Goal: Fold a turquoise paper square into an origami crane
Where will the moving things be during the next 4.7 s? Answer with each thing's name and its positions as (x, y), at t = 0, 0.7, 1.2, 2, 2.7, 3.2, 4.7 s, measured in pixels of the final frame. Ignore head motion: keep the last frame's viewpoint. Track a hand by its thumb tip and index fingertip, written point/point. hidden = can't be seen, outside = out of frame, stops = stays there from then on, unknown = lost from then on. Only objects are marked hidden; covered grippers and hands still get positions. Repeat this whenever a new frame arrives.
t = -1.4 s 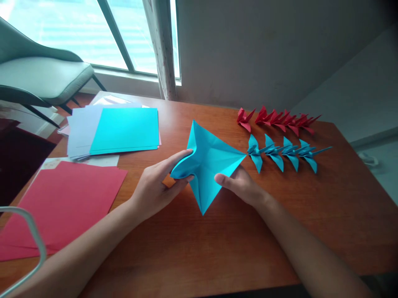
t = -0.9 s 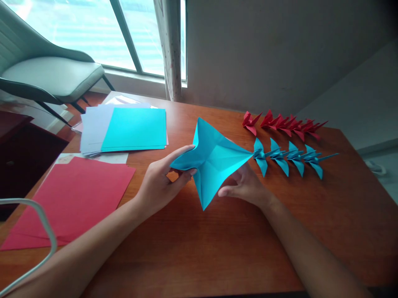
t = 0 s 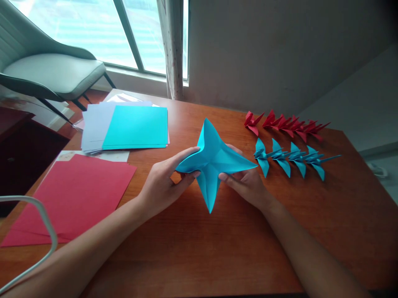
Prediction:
right hand: (219, 177)/(220, 144) (214, 177)/(219, 152) (213, 179)/(217, 154) (215, 178)/(218, 152) (239, 162)/(237, 146) (241, 157)/(239, 151) (215, 178)/(217, 153)

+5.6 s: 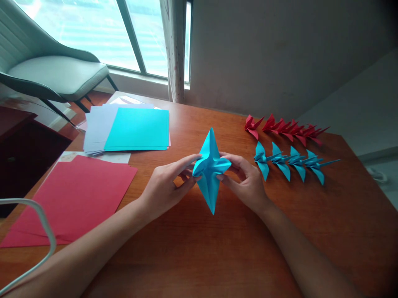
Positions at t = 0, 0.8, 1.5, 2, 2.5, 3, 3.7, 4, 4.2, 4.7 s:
turquoise folded origami paper: (211, 169) (212, 171) (213, 171) (213, 172) (211, 171) (213, 171) (212, 172) (212, 173) (213, 173) (210, 177)
left hand: (197, 176)/(201, 158) (197, 177)/(203, 162) (199, 181)/(204, 162) (200, 182)/(203, 162) (195, 174)/(200, 163) (194, 172)/(200, 168) (203, 182)/(203, 164) (202, 185)/(205, 161) (201, 185)/(206, 164) (199, 179)/(203, 176)
right hand: (218, 180)/(220, 160) (217, 179)/(219, 162) (218, 175)/(221, 166) (219, 174)/(221, 169) (219, 172)/(221, 170) (219, 172)/(221, 170) (218, 173)/(220, 170) (218, 173)/(220, 170) (218, 173)/(220, 170) (214, 181)/(216, 173)

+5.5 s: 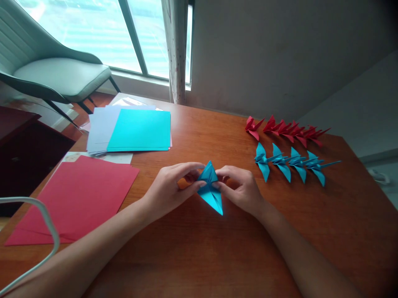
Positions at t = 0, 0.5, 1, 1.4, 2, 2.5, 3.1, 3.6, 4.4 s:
turquoise folded origami paper: (210, 187) (214, 184) (214, 184) (207, 184) (207, 182) (210, 175) (219, 181) (211, 177) (214, 177)
left hand: (203, 183)/(205, 171) (205, 194)/(206, 154) (208, 193)/(206, 182) (202, 184)/(201, 179) (201, 180)/(208, 180) (203, 187)/(208, 156) (204, 184)/(208, 184) (202, 181)/(204, 181) (204, 185)/(209, 179)
right hand: (213, 186)/(210, 179) (217, 178)/(215, 175) (217, 179)/(214, 176) (215, 185)/(220, 185) (213, 191)/(211, 185) (213, 186)/(213, 171) (211, 187)/(212, 181) (228, 187)/(224, 177) (211, 186)/(209, 188)

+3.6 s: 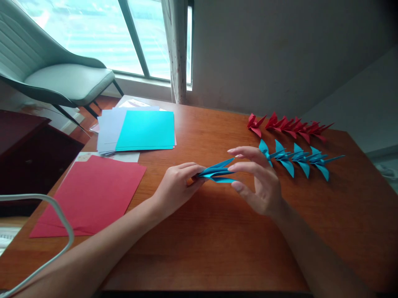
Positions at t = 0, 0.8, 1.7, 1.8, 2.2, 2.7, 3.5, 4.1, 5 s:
turquoise folded origami paper: (215, 173) (217, 173) (216, 180) (216, 181) (214, 184) (211, 184) (212, 168) (221, 166) (218, 179)
left hand: (206, 177)/(208, 177) (208, 181)/(213, 175) (210, 182)/(215, 178) (210, 182)/(214, 180) (211, 183)/(215, 183) (212, 176)/(209, 176) (208, 176)/(211, 172) (210, 179)/(209, 164) (206, 184)/(216, 166)
right hand: (232, 182)/(228, 172) (215, 182)/(214, 183) (215, 183)/(211, 176) (215, 182)/(212, 181) (216, 184)/(214, 184) (221, 178)/(221, 182) (225, 173)/(222, 171) (220, 175)/(223, 173) (228, 174)/(224, 173)

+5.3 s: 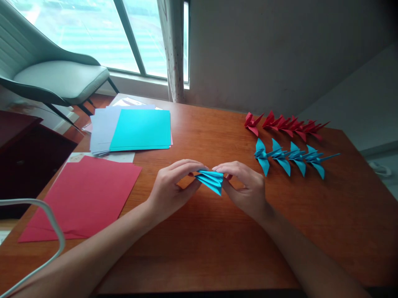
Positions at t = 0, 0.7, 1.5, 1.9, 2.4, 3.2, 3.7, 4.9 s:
turquoise folded origami paper: (211, 181) (216, 180) (213, 170) stops
left hand: (202, 178)/(209, 172) (205, 180)/(209, 182) (199, 174)/(205, 173) stops
right hand: (222, 178)/(216, 175) (214, 182)/(209, 183) (227, 174)/(222, 171) (223, 176)/(221, 172) (224, 176)/(221, 171) (224, 175)/(223, 171) (225, 175)/(223, 172) (228, 172)/(227, 172)

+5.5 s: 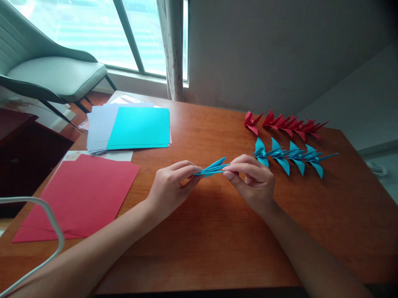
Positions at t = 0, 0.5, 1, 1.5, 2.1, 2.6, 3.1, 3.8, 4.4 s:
turquoise folded origami paper: (212, 169) (214, 177) (208, 167) (206, 165) (213, 178) (214, 191) (206, 171) (216, 148) (217, 132)
left hand: (200, 175)/(205, 175) (206, 182)/(207, 185) (210, 181)/(208, 179) (213, 188)/(207, 180) (214, 191)/(212, 194) (216, 192)/(208, 202) (211, 176)/(208, 183) (216, 151)/(212, 159) (218, 134)/(214, 142)
right hand: (226, 174)/(225, 172) (225, 171)/(223, 171) (210, 183)/(208, 176) (207, 180)/(210, 180) (217, 175)/(221, 176) (217, 172)/(215, 178) (207, 178)/(207, 183) (224, 154)/(223, 150) (230, 136)/(227, 136)

